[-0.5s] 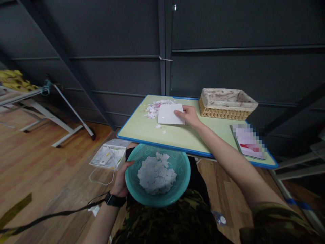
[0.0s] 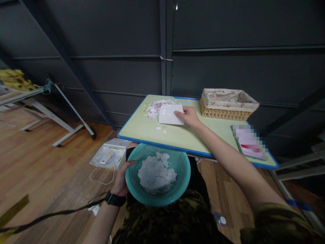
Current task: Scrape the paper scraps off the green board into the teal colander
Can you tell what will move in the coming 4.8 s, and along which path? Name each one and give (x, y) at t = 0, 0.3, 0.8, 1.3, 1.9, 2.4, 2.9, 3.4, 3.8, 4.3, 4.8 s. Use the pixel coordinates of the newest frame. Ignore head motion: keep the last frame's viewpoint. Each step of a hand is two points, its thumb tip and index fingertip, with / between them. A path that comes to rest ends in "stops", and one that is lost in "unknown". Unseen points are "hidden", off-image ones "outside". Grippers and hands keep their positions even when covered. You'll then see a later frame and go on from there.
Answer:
white plastic scraper card: (171, 115) (171, 115) (171, 117) (175, 116) (168, 119) (177, 118) (171, 124) (169, 129) (167, 124) (166, 125) (174, 110)
right hand: (175, 113)/(174, 113) (174, 113)/(174, 113) (174, 115)/(175, 116) (177, 113)/(178, 114) (172, 116)/(174, 118) (179, 116)/(178, 116) (174, 121)/(173, 120) (172, 125)/(170, 124) (171, 123)/(171, 123) (170, 123)/(169, 123) (179, 108)/(178, 108)

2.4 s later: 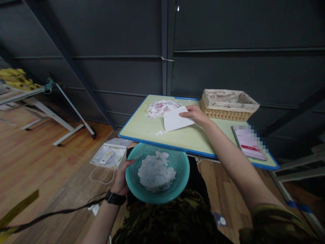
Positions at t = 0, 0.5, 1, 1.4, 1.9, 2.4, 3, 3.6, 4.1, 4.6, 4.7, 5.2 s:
white plastic scraper card: (178, 119) (171, 125) (169, 129) (168, 124) (166, 125) (174, 110) (171, 115) (164, 115) (167, 116) stops
right hand: (179, 116)/(179, 116) (175, 121)/(174, 120) (172, 125)/(170, 124) (171, 123)/(171, 123) (170, 123)/(170, 123) (179, 108)/(178, 108) (175, 116)/(177, 115) (170, 117)/(172, 121) (173, 116)/(174, 118) stops

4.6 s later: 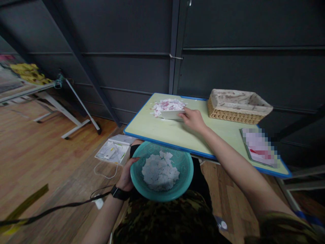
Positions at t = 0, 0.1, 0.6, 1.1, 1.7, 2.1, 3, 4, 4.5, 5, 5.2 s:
white plastic scraper card: (173, 115) (174, 114) (173, 114) (172, 114) (175, 115) (176, 115) (178, 114) (184, 112) (196, 110) (191, 113) (193, 119)
right hand: (180, 115)/(180, 116) (181, 114)/(181, 116) (180, 114)/(182, 117) (178, 115)/(183, 119) (180, 115)/(184, 119) (180, 115)/(184, 119) (183, 114)/(185, 116) (189, 110)/(192, 112) (202, 110)/(204, 109) (198, 111)/(200, 111) (200, 118)/(204, 120)

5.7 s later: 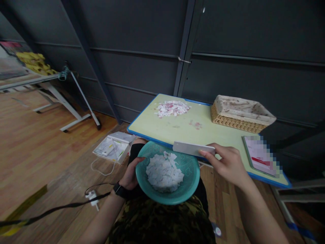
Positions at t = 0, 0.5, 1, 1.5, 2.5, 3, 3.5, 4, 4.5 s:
white plastic scraper card: (193, 149) (163, 138) (170, 123) (195, 116) (191, 111) (189, 113) (186, 113) (196, 116) (187, 118)
teal colander: (168, 172) (165, 173) (159, 175) (160, 175) (156, 174) stops
left hand: (146, 159)/(149, 160) (145, 160)/(147, 161) (141, 163)/(140, 164) (142, 163)/(144, 160) (140, 164)/(141, 164) stops
right hand: (202, 152)/(203, 156) (173, 145)/(168, 140) (175, 131)/(173, 130) (199, 120)/(200, 124) (195, 113)/(198, 115) (193, 114)/(196, 116) (191, 114)/(194, 116) (199, 117)/(202, 117) (191, 121)/(193, 117)

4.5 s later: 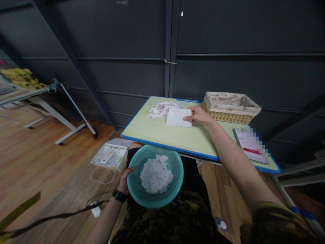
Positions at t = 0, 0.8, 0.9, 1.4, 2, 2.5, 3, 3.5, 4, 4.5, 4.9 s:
white plastic scraper card: (179, 117) (179, 110) (175, 111) (176, 109) (175, 112) (175, 112) (173, 115) (173, 114) (171, 118) stops
right hand: (183, 120)/(185, 115) (184, 111)/(184, 107) (182, 113)/(181, 108) (183, 112)/(182, 107) (182, 113)/(180, 109) (181, 113)/(179, 109) (179, 115)/(177, 111) (178, 115)/(177, 112) (176, 118)/(176, 115) stops

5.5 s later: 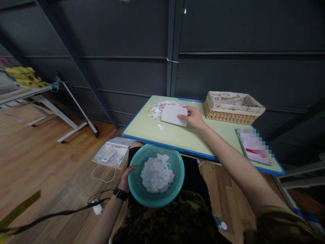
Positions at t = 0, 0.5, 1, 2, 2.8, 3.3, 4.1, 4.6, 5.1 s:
white plastic scraper card: (174, 115) (170, 120) (169, 124) (168, 131) (171, 116) (166, 116) (161, 111) (156, 116) (166, 129)
teal colander: (156, 176) (157, 173) (159, 173) (161, 173) (159, 174) (165, 180) (166, 181) (166, 181) (161, 166)
pile of paper scraps: (159, 108) (159, 108) (159, 108) (159, 108) (159, 108) (160, 108) (166, 106) (163, 107) (161, 109)
left hand: (138, 167)/(139, 167) (138, 165)/(139, 166) (139, 162)/(143, 159) (140, 161)/(143, 162) (140, 164)/(142, 165) (146, 168)/(149, 169) (146, 169)/(149, 170) (146, 169)/(148, 171) (141, 159)/(146, 158)
right hand: (178, 117)/(179, 112) (174, 122)/(175, 119) (174, 126)/(177, 123) (173, 133)/(175, 129) (175, 117)/(177, 116) (172, 121)/(170, 119) (166, 114)/(165, 113) (162, 117)/(162, 118) (171, 129)/(176, 133)

